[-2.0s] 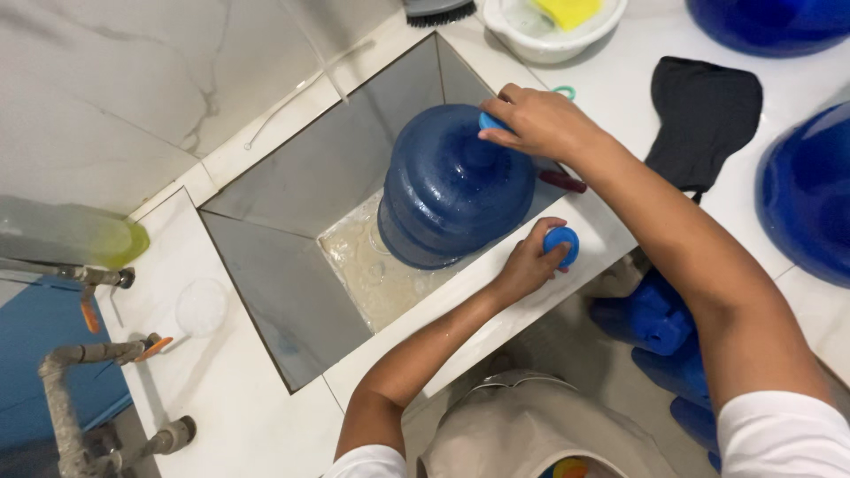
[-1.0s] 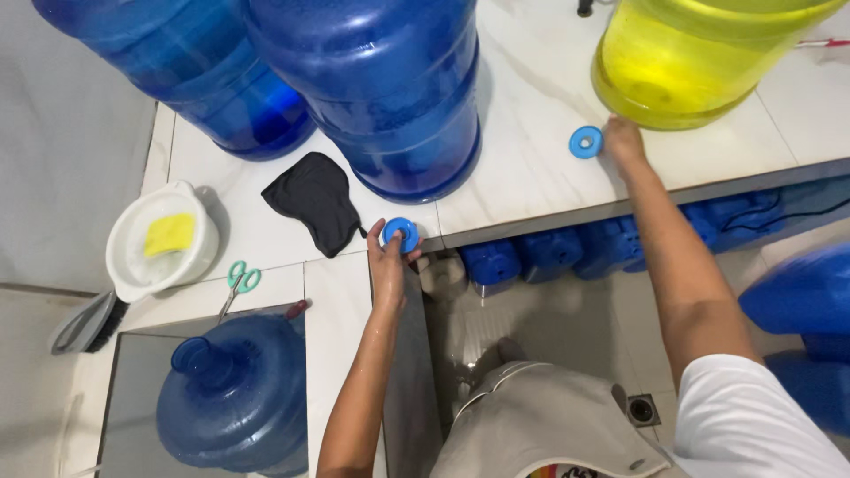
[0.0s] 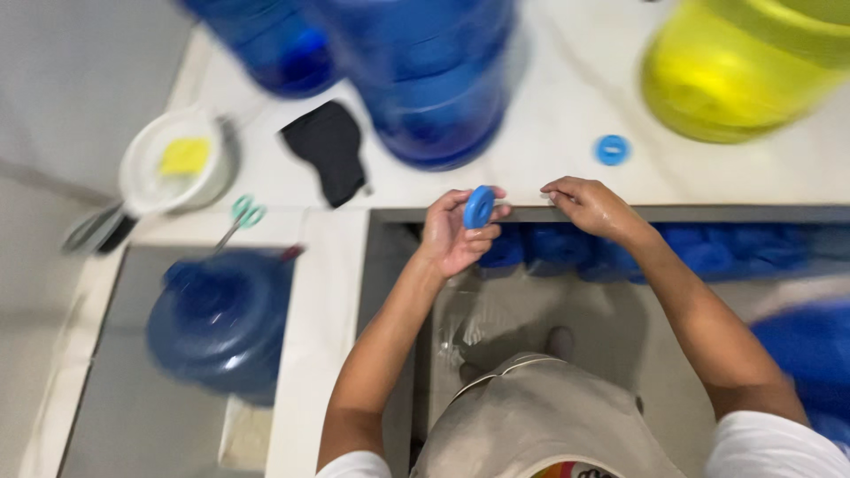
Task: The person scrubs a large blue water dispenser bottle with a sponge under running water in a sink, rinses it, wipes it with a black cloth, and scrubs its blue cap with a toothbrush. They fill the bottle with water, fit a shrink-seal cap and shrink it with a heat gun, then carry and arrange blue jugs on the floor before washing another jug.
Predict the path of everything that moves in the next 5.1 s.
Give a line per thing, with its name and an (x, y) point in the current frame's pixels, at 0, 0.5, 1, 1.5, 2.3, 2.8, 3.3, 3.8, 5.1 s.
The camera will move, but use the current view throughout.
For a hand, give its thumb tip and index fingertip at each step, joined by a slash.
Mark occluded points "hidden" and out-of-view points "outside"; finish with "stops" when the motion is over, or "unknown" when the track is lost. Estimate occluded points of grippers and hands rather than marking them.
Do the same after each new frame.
blue bottle cap: (478, 207) (700, 186) (670, 186) (543, 237) (448, 293) (447, 269) (423, 230) (432, 233) (446, 248)
red and white toothbrush: outside outside (828, 144) (632, 199) (486, 275) (514, 242) (492, 258) (494, 259) (491, 238)
left hand: (469, 192)/(500, 196) (705, 167)/(724, 181) (686, 172)/(703, 183) (554, 219)/(569, 228) (445, 274)/(475, 272) (440, 254)/(464, 239) (409, 224)/(420, 213) (411, 216)/(431, 215) (454, 260)/(427, 182)
right hand: (558, 198)/(550, 192) (831, 96)/(837, 78) (795, 181)/(773, 160) (622, 207)/(594, 194) (505, 261)/(481, 252) (523, 241)/(498, 227) (507, 260)/(483, 232) (517, 257)/(493, 235) (508, 245)/(487, 226)

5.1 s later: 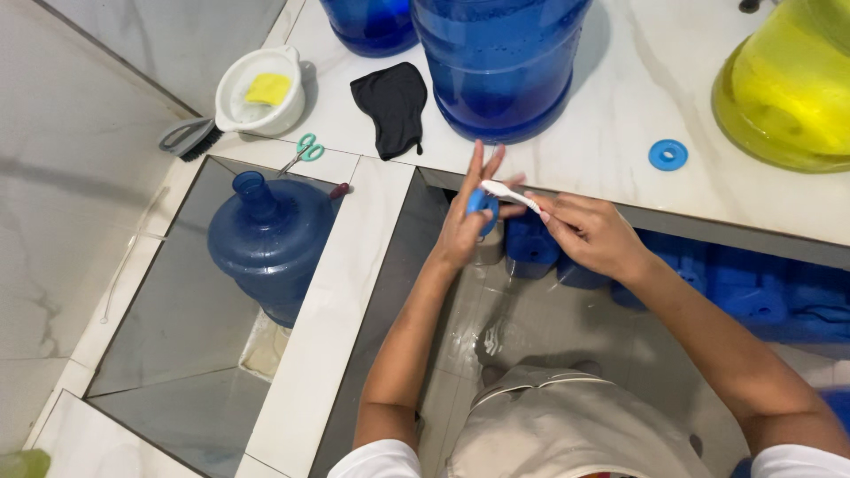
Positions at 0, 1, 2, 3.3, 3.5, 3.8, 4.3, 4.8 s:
blue bottle cap: (483, 210) (179, 200) (331, 208) (366, 152) (351, 167) (335, 126) (370, 50) (377, 62)
red and white toothbrush: (527, 202) (357, 216) (348, 206) outside stops
large blue water bottle: (502, 64) (502, 64) (502, 64) (502, 64) (502, 64) (502, 64) outside outside
left hand: (488, 222)/(480, 144) (149, 179)/(164, 178) (338, 203)/(345, 191) (368, 146)/(364, 141) (354, 160)/(350, 154) (339, 117)/(314, 114) (378, 38)/(351, 44) (377, 52)/(352, 63)
right hand: (545, 220)/(528, 198) (410, 221)/(402, 208) (407, 217)/(382, 199) outside outside outside outside outside

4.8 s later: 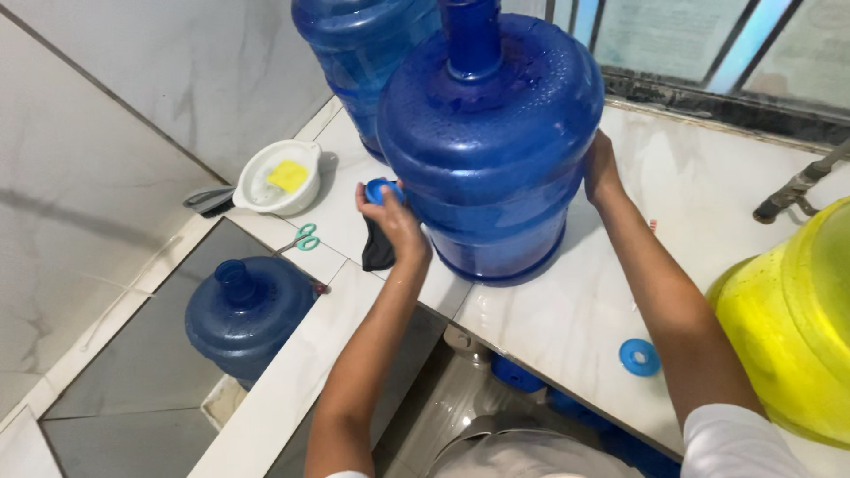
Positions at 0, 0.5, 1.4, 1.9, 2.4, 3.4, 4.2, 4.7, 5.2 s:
blue bottle cap: (382, 193) (326, 275) (370, 33) (375, 39) (377, 41) (395, 27) (367, 42) (377, 38) (383, 35)
left hand: (381, 188)/(362, 186) (317, 249)/(323, 251) (328, 20)/(339, 14) (336, 26)/(345, 21) (338, 29)/(347, 24) (358, 5)/(373, 6) (326, 28)/(351, 30) (337, 22)/(361, 22) (343, 20)/(366, 20)
right hand: (587, 122)/(567, 120) (541, 140)/(536, 126) (551, 150)/(537, 126) (547, 153)/(543, 117) (547, 156)/(547, 121) (570, 116)/(550, 107) (560, 150)/(545, 129) (537, 147)/(544, 114) (536, 136)/(533, 113)

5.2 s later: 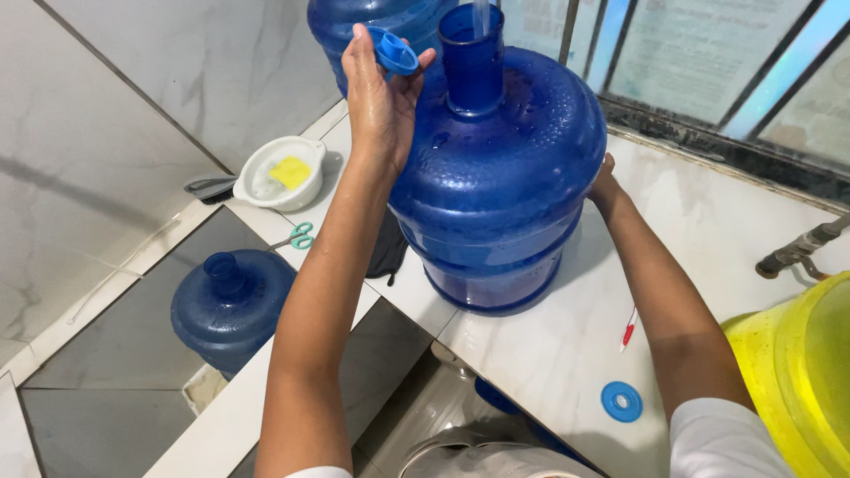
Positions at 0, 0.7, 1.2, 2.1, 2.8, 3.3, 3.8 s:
right hand: (545, 161)/(545, 137) (556, 137)/(547, 129) (548, 136)/(544, 117) (541, 141)/(546, 101) (550, 183)/(567, 135) (555, 188)/(571, 152) (553, 167)/(556, 142)

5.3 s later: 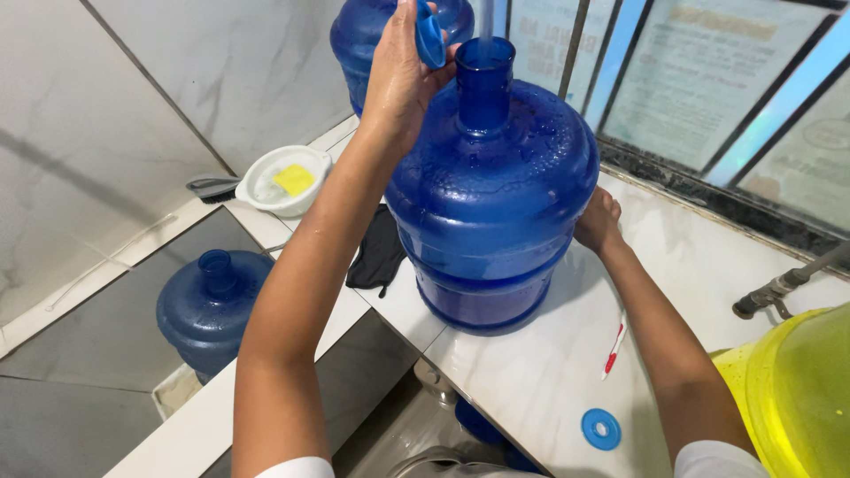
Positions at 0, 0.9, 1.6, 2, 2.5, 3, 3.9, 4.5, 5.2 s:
blue bottle cap: (429, 36) (444, 21) (438, 17) (442, 15) (442, 14) (452, 15) (473, 58) (485, 82) (485, 82)
left hand: (402, 4)/(434, 13) outside/(455, 0) outside outside outside outside unknown
right hand: (557, 210)/(565, 194) (569, 232)/(570, 206) (571, 199)/(564, 189) (573, 199)/(564, 187) (564, 201)/(562, 180) (560, 224)/(570, 199) unknown

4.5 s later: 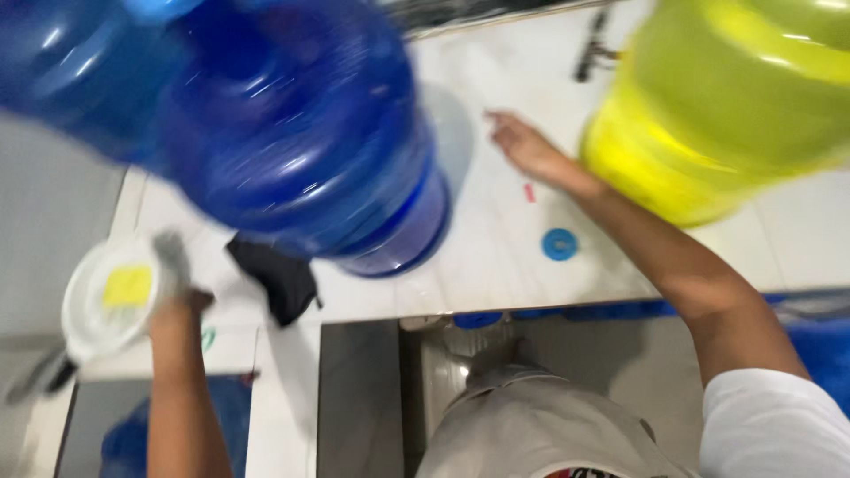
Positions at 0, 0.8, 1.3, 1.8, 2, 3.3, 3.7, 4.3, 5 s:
red and black heat gun: hidden hidden outside outside outside hidden outside (702, 42) (622, 33)
left hand: (189, 277)/(185, 282) (468, 124)/(478, 114) (456, 155)/(456, 146) (656, 68)/(650, 59) outside unknown
right hand: (496, 126)/(484, 111) outside outside outside outside unknown

